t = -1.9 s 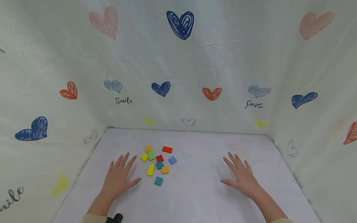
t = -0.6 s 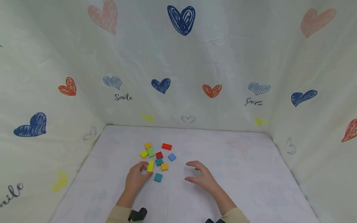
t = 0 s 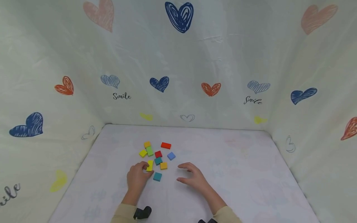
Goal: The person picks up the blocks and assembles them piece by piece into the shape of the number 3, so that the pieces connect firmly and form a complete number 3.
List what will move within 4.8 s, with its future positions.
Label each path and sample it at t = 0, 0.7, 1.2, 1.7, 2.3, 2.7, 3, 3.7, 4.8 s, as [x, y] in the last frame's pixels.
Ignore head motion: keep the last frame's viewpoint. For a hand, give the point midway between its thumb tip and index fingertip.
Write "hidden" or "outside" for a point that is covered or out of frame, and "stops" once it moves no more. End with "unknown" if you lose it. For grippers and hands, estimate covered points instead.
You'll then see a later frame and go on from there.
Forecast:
yellow rectangular block: [150, 165] [150, 163] [165, 160] [179, 160] [191, 163] [193, 165] stops
left hand: [148, 172] [146, 169] [161, 164] [175, 163] [187, 165] [189, 167] [189, 169] [186, 167] [185, 167]
right hand: [176, 174] [175, 171] [184, 165] [193, 163] [199, 164] [197, 166] stops

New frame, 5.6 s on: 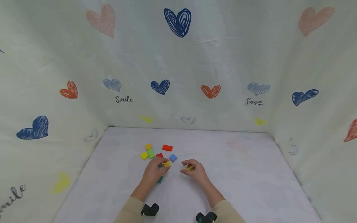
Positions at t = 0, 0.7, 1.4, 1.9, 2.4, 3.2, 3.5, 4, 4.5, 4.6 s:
orange square block: [166, 164] [166, 164] [167, 163] [166, 165] [173, 161] [194, 161] [199, 162] [205, 165] [204, 167] [203, 168]
left hand: [167, 167] [154, 169] [152, 172] [153, 172] [158, 170] [177, 169] [182, 168] [186, 168] stops
right hand: [180, 168] [165, 169] [163, 166] [164, 167] [170, 163] [191, 164] [197, 164] [203, 167] stops

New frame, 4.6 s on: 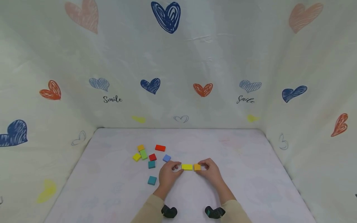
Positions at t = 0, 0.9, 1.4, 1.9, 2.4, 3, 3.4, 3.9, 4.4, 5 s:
left hand: [180, 169] [180, 169] [181, 169] [181, 169] [181, 169] [181, 169] [177, 166] [163, 169] [150, 174] [143, 179]
right hand: [196, 169] [197, 169] [197, 169] [197, 169] [197, 169] [197, 168] [197, 165] [182, 167] [165, 172] [151, 181]

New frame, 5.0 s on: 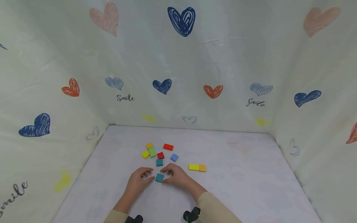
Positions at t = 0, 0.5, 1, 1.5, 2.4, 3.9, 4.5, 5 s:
teal square block: [160, 178] [159, 177] [161, 177] [171, 169] [193, 160] [209, 161] stops
left hand: [151, 176] [150, 177] [152, 177] [159, 174] [181, 169] [190, 170] stops
right hand: [159, 178] [156, 180] [158, 179] [168, 172] [191, 162] [207, 163] stops

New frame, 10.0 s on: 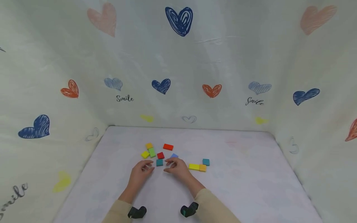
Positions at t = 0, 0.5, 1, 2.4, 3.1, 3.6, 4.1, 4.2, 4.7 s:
teal square block: [160, 162] [160, 162] [160, 162] [178, 162] [199, 165] [207, 168] [209, 170] [209, 171] [208, 174]
left hand: [151, 167] [148, 169] [149, 169] [163, 165] [181, 163] [188, 165] stops
right hand: [162, 167] [159, 165] [158, 164] [178, 164] [200, 168] [208, 171] [211, 173] [211, 174] [210, 177]

